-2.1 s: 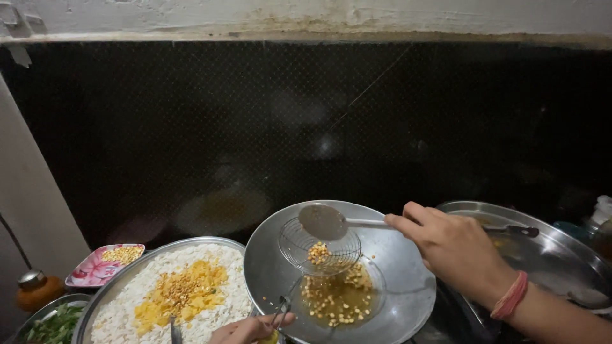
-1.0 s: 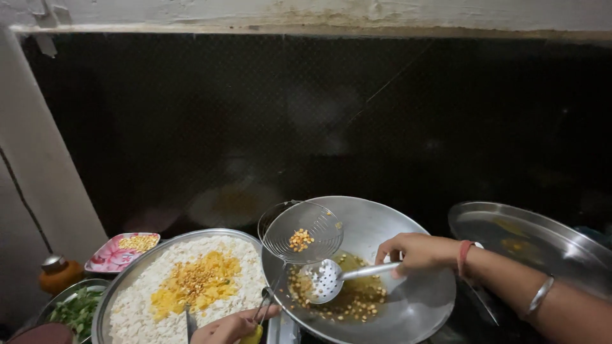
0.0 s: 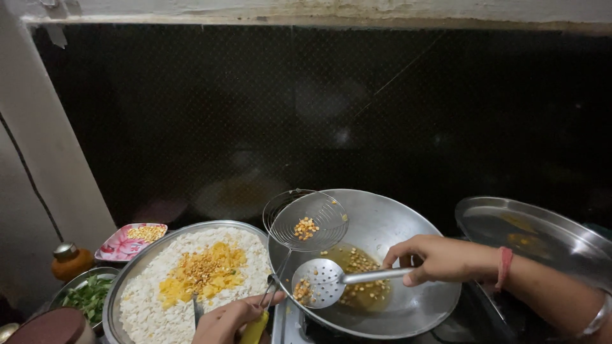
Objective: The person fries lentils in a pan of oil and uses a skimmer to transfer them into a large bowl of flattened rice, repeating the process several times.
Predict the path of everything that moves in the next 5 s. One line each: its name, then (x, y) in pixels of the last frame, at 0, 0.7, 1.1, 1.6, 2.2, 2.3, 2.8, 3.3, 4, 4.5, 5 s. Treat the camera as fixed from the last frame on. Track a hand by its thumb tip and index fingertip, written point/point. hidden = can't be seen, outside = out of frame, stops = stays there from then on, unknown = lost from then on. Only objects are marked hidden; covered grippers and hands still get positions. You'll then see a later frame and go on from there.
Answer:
wire skimmer with yellow handle: (295, 245) (286, 225) (292, 226) (298, 231) (158, 231) (149, 250) (162, 262) (162, 257) (178, 226) (197, 233) (222, 242)
perforated steel spoon: (363, 277) (365, 252) (396, 236) (412, 234) (276, 200) (254, 216) (213, 261) (225, 268) (288, 219) (408, 245) (415, 229)
left hand: (252, 307)/(267, 308) (246, 295)/(253, 303) (248, 290)/(261, 294) (250, 286)/(271, 293) (134, 279)/(163, 277) (138, 284)/(154, 294) (150, 314)/(148, 301) (146, 311)/(148, 294) (131, 289)/(146, 280) unknown
right hand: (403, 283)/(389, 277) (405, 263)/(390, 259) (430, 249)/(419, 244) (446, 254)/(435, 246) (288, 216)/(288, 205) (270, 226)/(272, 222) (240, 279)/(224, 266) (247, 294)/(239, 277) (304, 242)/(306, 219) (444, 249)/(426, 241) (441, 234)/(435, 223)

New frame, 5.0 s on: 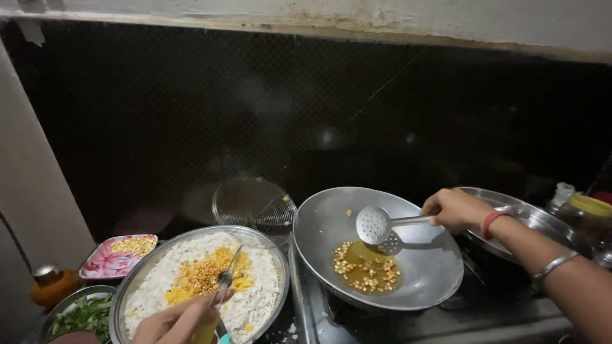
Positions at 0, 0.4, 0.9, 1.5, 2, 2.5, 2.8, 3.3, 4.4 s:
wire skimmer with yellow handle: (250, 244) (286, 249) (294, 245) (310, 240) (300, 224) (299, 233) (300, 234) (304, 233) (310, 232)
perforated steel spoon: (409, 221) (443, 236) (418, 259) (397, 262) (397, 252) (412, 232) (415, 236) (387, 244) (418, 235)
right hand: (433, 223)/(425, 214) (469, 225)/(455, 219) (448, 248)/(433, 250) (423, 255)/(410, 254) (425, 246)/(412, 244) (436, 227)/(424, 226) (440, 229)/(427, 229) (413, 238)/(401, 237) (443, 227)/(428, 230)

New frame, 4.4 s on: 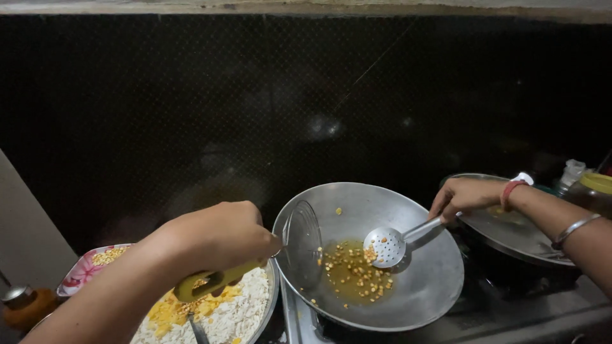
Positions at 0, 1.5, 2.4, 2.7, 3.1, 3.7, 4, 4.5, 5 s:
wire skimmer with yellow handle: (285, 247) (280, 249) (258, 234) (255, 230) (257, 232) (258, 233) (252, 234) (247, 231) (245, 236)
perforated steel spoon: (419, 230) (403, 235) (367, 257) (369, 255) (415, 235) (396, 259) (387, 257) (382, 243) (399, 243)
left hand: (268, 249)/(252, 267) (267, 245)/(249, 275) (239, 232)/(236, 260) (236, 230)/(240, 251) (234, 235)/(236, 251) (226, 239)/(234, 255) (219, 240)/(229, 256) (204, 247)/(221, 261) (200, 254)/(222, 262)
right hand: (446, 221)/(430, 224) (434, 225)/(420, 226) (398, 245)/(384, 246) (402, 243)/(389, 245) (443, 224)/(430, 226) (425, 241)/(411, 244) (415, 241)/(401, 242) (414, 231)/(400, 233) (428, 229)/(415, 232)

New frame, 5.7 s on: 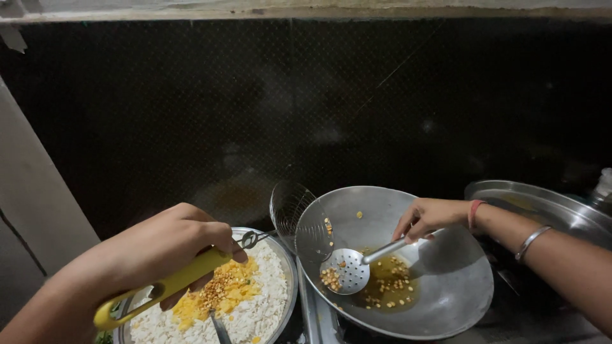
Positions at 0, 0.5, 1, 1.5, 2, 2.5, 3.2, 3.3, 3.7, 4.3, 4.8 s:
wire skimmer with yellow handle: (262, 236) (263, 229) (261, 242) (136, 240) (122, 289) (169, 289) outside outside outside outside (165, 281)
perforated steel spoon: (382, 252) (403, 236) (425, 233) (318, 179) (225, 232) (240, 274) (145, 289) (145, 289) (145, 289) (145, 289) (229, 289)
left hand: (223, 248)/(240, 261) (213, 252)/(239, 254) (230, 243)/(250, 252) (115, 247)/(142, 263) (158, 307)/(146, 315) (193, 319)/(191, 320) (233, 315)/(232, 309) (227, 322)/(225, 314) (212, 323)/(205, 323) (166, 296)/(176, 312) (191, 298)/(182, 288)
right hand: (410, 242)/(399, 244) (435, 229)/(424, 228) (461, 225)/(447, 225) (355, 167)/(349, 170) (251, 213)/(255, 216) (272, 280)/(270, 272) (199, 290)/(196, 294) (190, 291)/(187, 294) (177, 299)/(160, 305) (201, 304)/(194, 318) (251, 294)/(257, 273)

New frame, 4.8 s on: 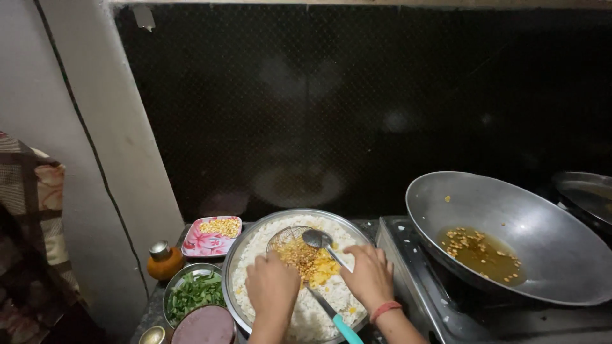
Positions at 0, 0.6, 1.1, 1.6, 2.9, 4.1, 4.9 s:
wire skimmer with yellow handle: (287, 247) (280, 248) (271, 224) (322, 187) (486, 188) (530, 221) (530, 221)
perforated steel spoon: (338, 260) (343, 259) (334, 245) (425, 175) (527, 216) (561, 195) (557, 216)
left hand: (288, 268)/(276, 259) (283, 282)/(268, 284) (272, 261)/(259, 266) (284, 227)/(294, 241) (411, 201)/(392, 211) (440, 230)/(427, 245) (440, 230)/(428, 244)
right hand: (343, 269)/(346, 251) (367, 279)/(365, 273) (351, 263)/(352, 256) (455, 205)/(442, 192) (541, 209)/(506, 212) (600, 187)/(558, 190) (571, 215)/(553, 213)

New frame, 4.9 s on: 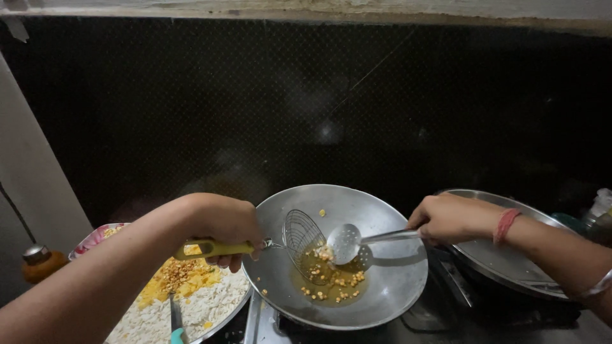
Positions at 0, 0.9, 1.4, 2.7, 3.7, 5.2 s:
perforated steel spoon: (386, 236) (391, 249) (375, 249) (404, 249) (380, 237) (390, 243)
left hand: (255, 248)/(246, 262) (254, 251)/(244, 266) (253, 250)/(244, 265) (246, 247)/(235, 260) (249, 260)/(236, 275) (259, 271)/(255, 284)
right hand: (422, 233)/(415, 230) (428, 232)/(426, 231) (434, 234)/(419, 229) (483, 223)/(444, 234) (428, 226)/(412, 226) (432, 225)/(422, 226)

